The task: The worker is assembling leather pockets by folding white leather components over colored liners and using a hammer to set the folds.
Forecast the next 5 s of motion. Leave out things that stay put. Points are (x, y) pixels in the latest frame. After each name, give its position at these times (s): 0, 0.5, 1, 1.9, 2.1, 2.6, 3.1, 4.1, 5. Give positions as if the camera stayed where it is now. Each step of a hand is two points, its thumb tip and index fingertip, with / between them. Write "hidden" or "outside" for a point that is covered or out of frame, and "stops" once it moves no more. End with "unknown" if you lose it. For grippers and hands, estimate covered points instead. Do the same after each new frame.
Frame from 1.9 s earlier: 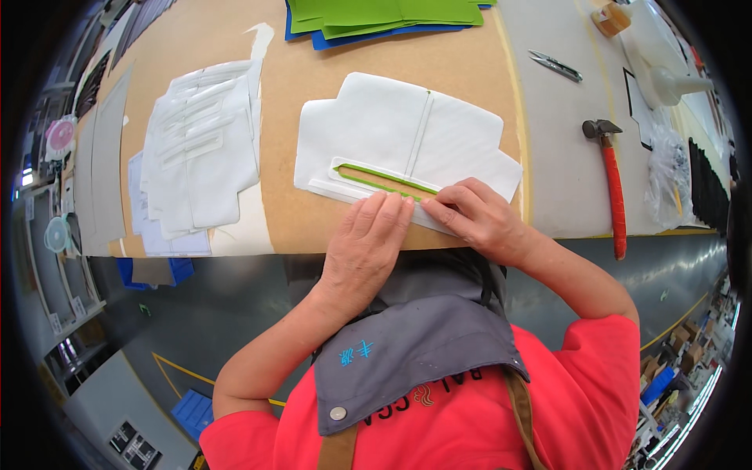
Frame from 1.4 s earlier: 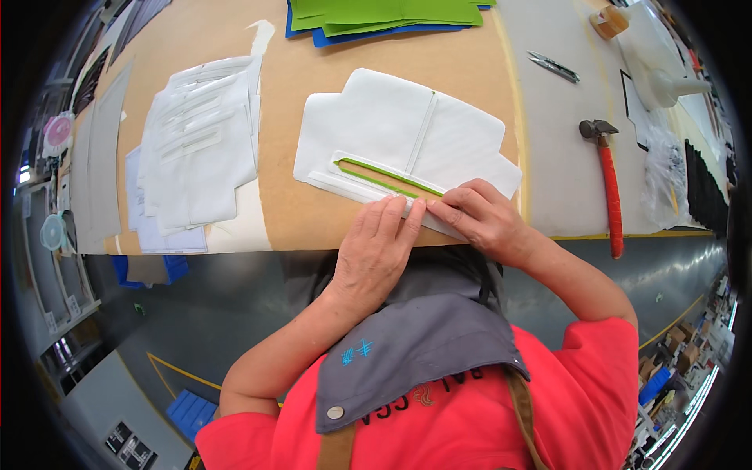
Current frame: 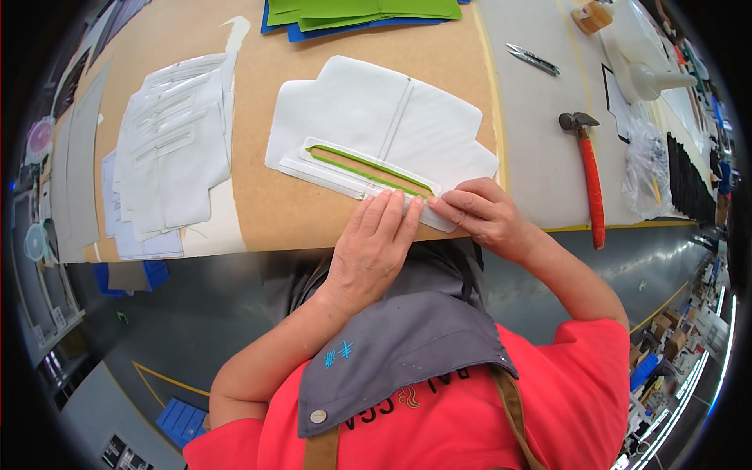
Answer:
white and green slotted leather panel: (381, 134) (393, 129) (392, 129) (393, 124) (391, 127) (393, 134) (395, 127) (386, 134) outside
red-handled hammer: (589, 162) (590, 162) (512, 177) (452, 188) (481, 164) (487, 180) (436, 179) (576, 155) (576, 155)
left hand: (396, 234)/(418, 197) (389, 237)/(418, 201) (361, 207)/(361, 179) (367, 210)/(367, 182) (368, 210)/(368, 183) (365, 212)/(365, 187) (366, 210)/(367, 184) (361, 228)/(358, 195) (318, 215)/(322, 192)
right hand: (457, 218)/(436, 201) (585, 170)/(604, 159) (498, 194)/(507, 168) (464, 196)/(429, 159) (471, 191)/(448, 151) (490, 198)/(477, 159) (444, 196)/(414, 160) (463, 186)/(452, 161) (231, 104)/(235, 90)

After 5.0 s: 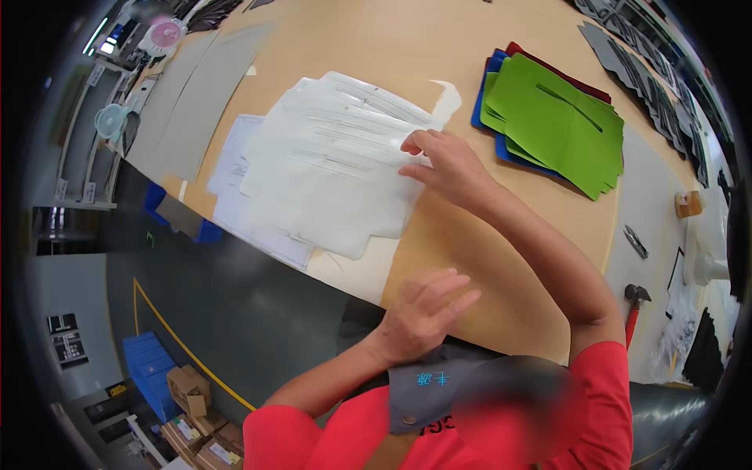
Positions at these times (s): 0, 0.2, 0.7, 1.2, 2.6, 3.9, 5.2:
white and green slotted leather panel: (334, 192) (352, 197) (345, 181) (339, 185) (517, 301) (511, 299) (506, 285)
left hand: (454, 305)/(473, 294) (330, 179)/(349, 155) (294, 130)/(317, 122) (292, 129)/(315, 123) (491, 265)/(502, 236) (482, 271)/(496, 243) (493, 243)/(504, 220)
right hand: (417, 164)/(423, 153) (408, 172)/(417, 161) (469, 213)/(468, 205) (384, 167)/(393, 153) (520, 243)/(523, 235) (510, 261)/(503, 230) (523, 245)/(519, 225)

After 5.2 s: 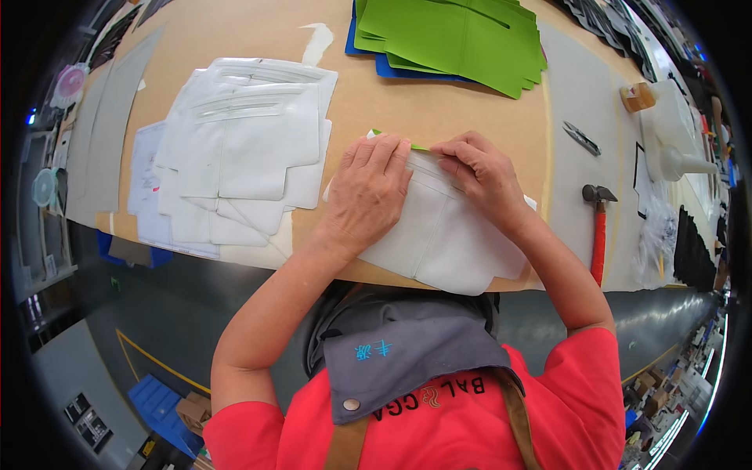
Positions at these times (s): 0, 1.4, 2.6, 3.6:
left hand: (407, 171)/(413, 143) (439, 195)/(448, 162) (446, 205)/(458, 173) (477, 224)/(484, 190)
right hand: (446, 165)/(434, 145) (470, 183)/(463, 167) (486, 201)/(471, 183) (507, 213)/(501, 197)

